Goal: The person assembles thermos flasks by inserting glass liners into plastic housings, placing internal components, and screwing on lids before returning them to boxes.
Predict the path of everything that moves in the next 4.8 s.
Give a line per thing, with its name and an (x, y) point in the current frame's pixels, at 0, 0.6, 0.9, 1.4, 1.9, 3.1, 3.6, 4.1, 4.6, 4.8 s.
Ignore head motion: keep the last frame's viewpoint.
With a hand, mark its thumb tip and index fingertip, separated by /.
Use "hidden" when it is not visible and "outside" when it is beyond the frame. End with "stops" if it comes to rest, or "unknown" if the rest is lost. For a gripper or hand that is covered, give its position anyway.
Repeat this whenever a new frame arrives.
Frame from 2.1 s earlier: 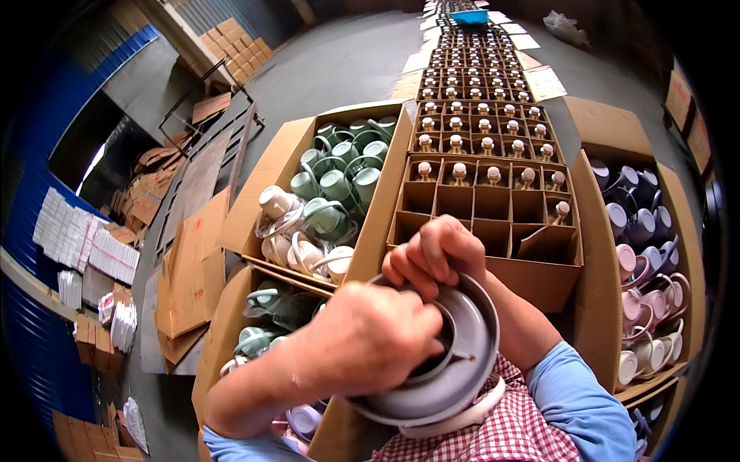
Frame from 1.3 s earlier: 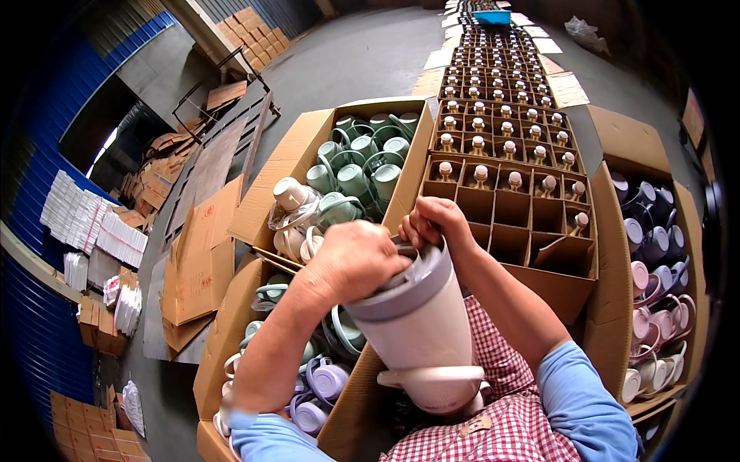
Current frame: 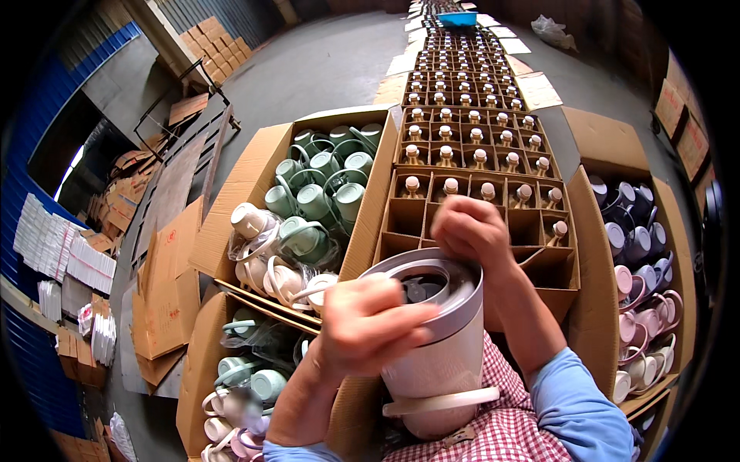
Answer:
cream thermos with grey-purple base: (432, 346) (448, 358) (438, 347) (428, 359) (434, 320) (463, 322) (431, 330) (438, 324) (403, 358) (395, 343)
clear plastic bag: hidden hidden hidden hidden hidden (270, 332) (302, 327) (405, 224) (394, 260) (345, 276)
left hand: (440, 328)/(440, 303) (463, 306)/(455, 302) (443, 325)/(436, 310) (457, 308)/(441, 299) (315, 236)/(317, 236) (244, 323)/(247, 322) (340, 308)/(331, 298) (402, 271)/(402, 263) (346, 340)/(360, 332) (335, 344)/(349, 342)
right hand: (441, 213)/(434, 233) (444, 199)/(431, 213) (447, 209)/(432, 225) (439, 206)/(428, 220) (452, 202)/(445, 215) (401, 241)/(392, 242) (379, 254)/(374, 243) (438, 400)/(432, 399) (510, 428)/(494, 405) (516, 423)/(508, 412)

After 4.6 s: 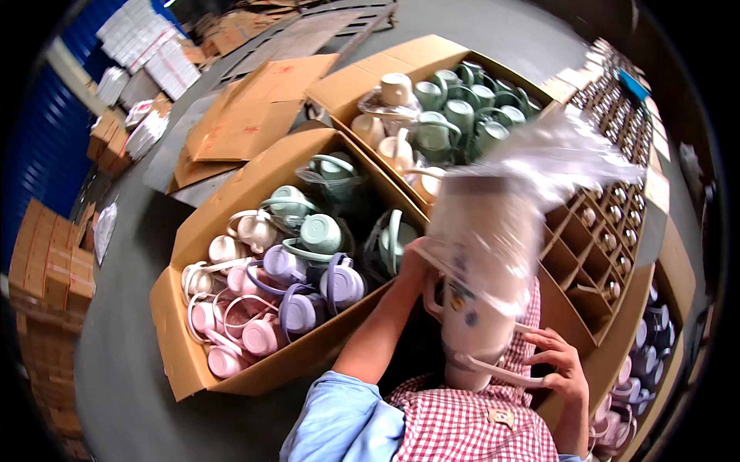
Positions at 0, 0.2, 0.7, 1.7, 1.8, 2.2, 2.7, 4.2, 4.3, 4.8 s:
cream thermos with grey-purple base: (483, 277) (475, 264) (509, 233) (358, 208) (368, 206) (359, 204) stops
clear plastic bag: (520, 196) (466, 183) (487, 174) (349, 227) (358, 226) (340, 227) hidden hidden hidden hidden
left hand: (436, 233)/(448, 236) (417, 232)/(430, 239) (450, 255)/(443, 263) (359, 250)/(359, 236) (358, 257)/(359, 248) (408, 229)/(405, 201) (385, 216)/(384, 185) (552, 321)/(565, 319) stops
right hand: (542, 388)/(531, 364) (513, 404)/(516, 389) (519, 378)/(525, 373) (355, 245)/(348, 229) (371, 244)/(365, 226) (441, 249)/(437, 242) (485, 297)/(482, 293) outside outside outside

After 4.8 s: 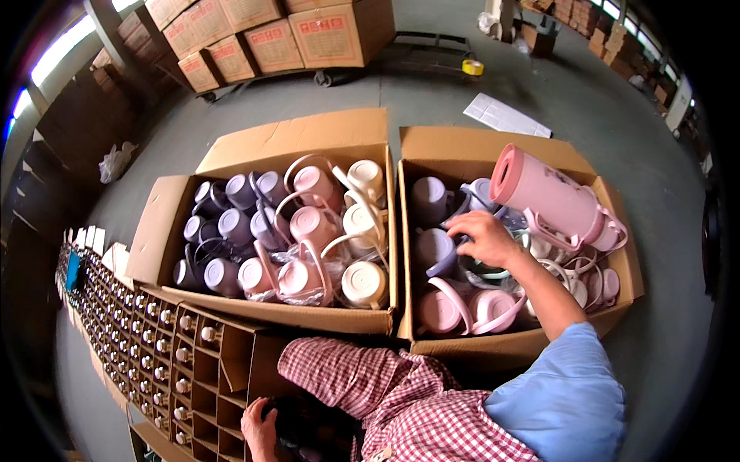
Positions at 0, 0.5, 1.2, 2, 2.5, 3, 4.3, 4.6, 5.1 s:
pink thermos housing: (555, 201) (558, 198) (247, 403) (285, 420) (269, 435) (227, 451) outside outside outside
coral pink thermos base ring: (505, 174) (502, 167) (158, 418) (223, 376) (207, 405) (157, 440) (188, 424) (197, 436) outside
pink thermos cup lid: (610, 234) (616, 237) (343, 375) (365, 355) (378, 342) (332, 447) hidden hidden hidden
left hand: (274, 415)/(263, 403) (286, 394)/(279, 381) (228, 438)/(219, 420) (265, 430)/(250, 417) (254, 442)/(241, 432) outside/(226, 454) outside/(169, 459) outside/(181, 439) outside
right hand: (464, 247)/(459, 233) (547, 238)/(553, 230) outside (372, 338)/(358, 332) (413, 342)/(404, 338) (373, 439)/(364, 444) (159, 413)/(168, 425) (150, 439)/(143, 431) (168, 450)/(170, 455)

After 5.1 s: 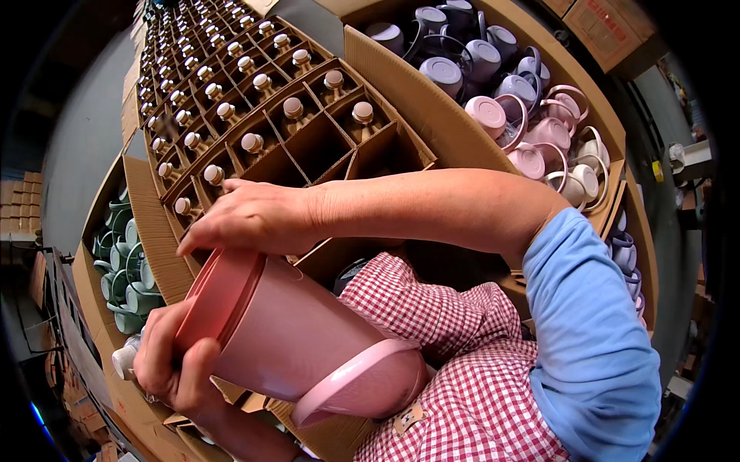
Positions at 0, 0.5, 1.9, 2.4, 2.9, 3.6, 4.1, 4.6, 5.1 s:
pink thermos housing: (306, 344) (307, 312) (327, 329) (345, 327) (341, 332) (334, 323) (342, 319) (312, 338) (338, 285)
coral pink thermos base ring: (220, 298) (244, 257) (146, 304) (148, 212) (237, 252) (274, 222) (290, 215) (251, 251) (251, 245)
silver glass liner: (364, 118) (364, 118) (207, 160) (286, 257) (331, 250) hidden hidden hidden hidden
left hand: (204, 363)/(187, 312) (221, 194)/(208, 208) (126, 242)/(156, 167) (123, 260)/(128, 218) (202, 337)/(188, 256) (264, 266)/(236, 243) (270, 255)/(247, 236) (213, 314)/(217, 281) (210, 320)/(223, 274)
right hand: (203, 252)/(186, 254) (192, 149)/(180, 210) (205, 32)/(190, 3) (302, 278)/(270, 242) (245, 118)/(224, 184) (276, 166)/(268, 190) (281, 154)/(287, 176) (273, 162)/(268, 194) (293, 113)/(224, 174)

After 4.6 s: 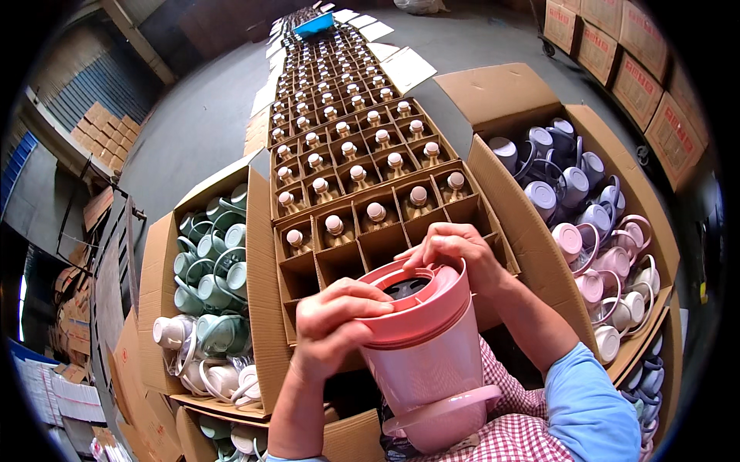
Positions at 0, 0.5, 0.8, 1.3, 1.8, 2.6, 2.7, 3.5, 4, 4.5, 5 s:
pink thermos housing: (430, 372) (469, 339) (458, 341) (465, 332) (471, 340) (433, 371) (461, 355) (463, 347) (439, 372) (453, 378) (392, 385)
coral pink thermos base ring: (413, 298) (426, 294) (420, 300) (447, 285) (438, 298) (424, 299) (466, 280) (434, 295) (428, 303) (435, 287) (311, 305)
left hand: (378, 329)/(386, 308) (393, 331)/(397, 305) (384, 338)/(396, 308) (433, 301)/(429, 285) (436, 321)/(429, 304) (408, 330)/(407, 310) (464, 312)/(450, 289) (423, 319)/(430, 303) (354, 273)/(367, 254) (378, 343)/(398, 346) (333, 360)/(355, 355)
right hand: (442, 243)/(427, 263) (480, 221)/(407, 236) (473, 244)/(392, 246) (483, 204)/(406, 204) (497, 228)/(408, 239) (504, 239)/(410, 249) (507, 205)/(425, 217) (445, 223)/(423, 239) (462, 231)/(446, 246) (548, 389)/(505, 347) (539, 440)/(529, 423)

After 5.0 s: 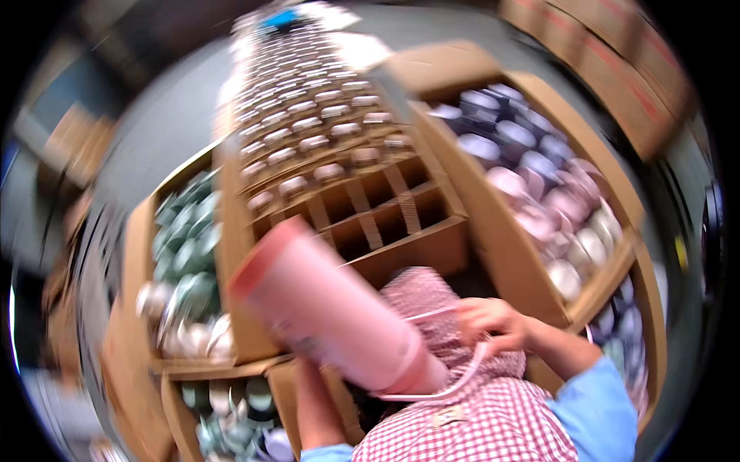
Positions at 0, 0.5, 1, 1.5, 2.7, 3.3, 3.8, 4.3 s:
pink thermos housing: (335, 314) (309, 321) (345, 298) (316, 309) (294, 360) (157, 418) (163, 329) (181, 309)
coral pink thermos base ring: (266, 254) (221, 229) (259, 195) (235, 209) (250, 271) hidden hidden hidden
pink thermos cup lid: (429, 373) (387, 390) (397, 383) (384, 391) (375, 421) (176, 431) (146, 319) (175, 304)
left hand: (288, 303)/(308, 300) (293, 301)/(310, 303) (322, 288)/(335, 291) (289, 305)/(303, 305) (261, 347)/(273, 333) (183, 342)/(186, 329) (205, 318)/(208, 318) (202, 302)/(193, 292)
right hand: (486, 361)/(475, 349) (507, 387)/(503, 382) (516, 378)/(514, 373) (571, 361)/(570, 355) (436, 350)/(425, 342) (189, 335)/(199, 331) (157, 257)/(158, 267) (220, 282)/(216, 267)

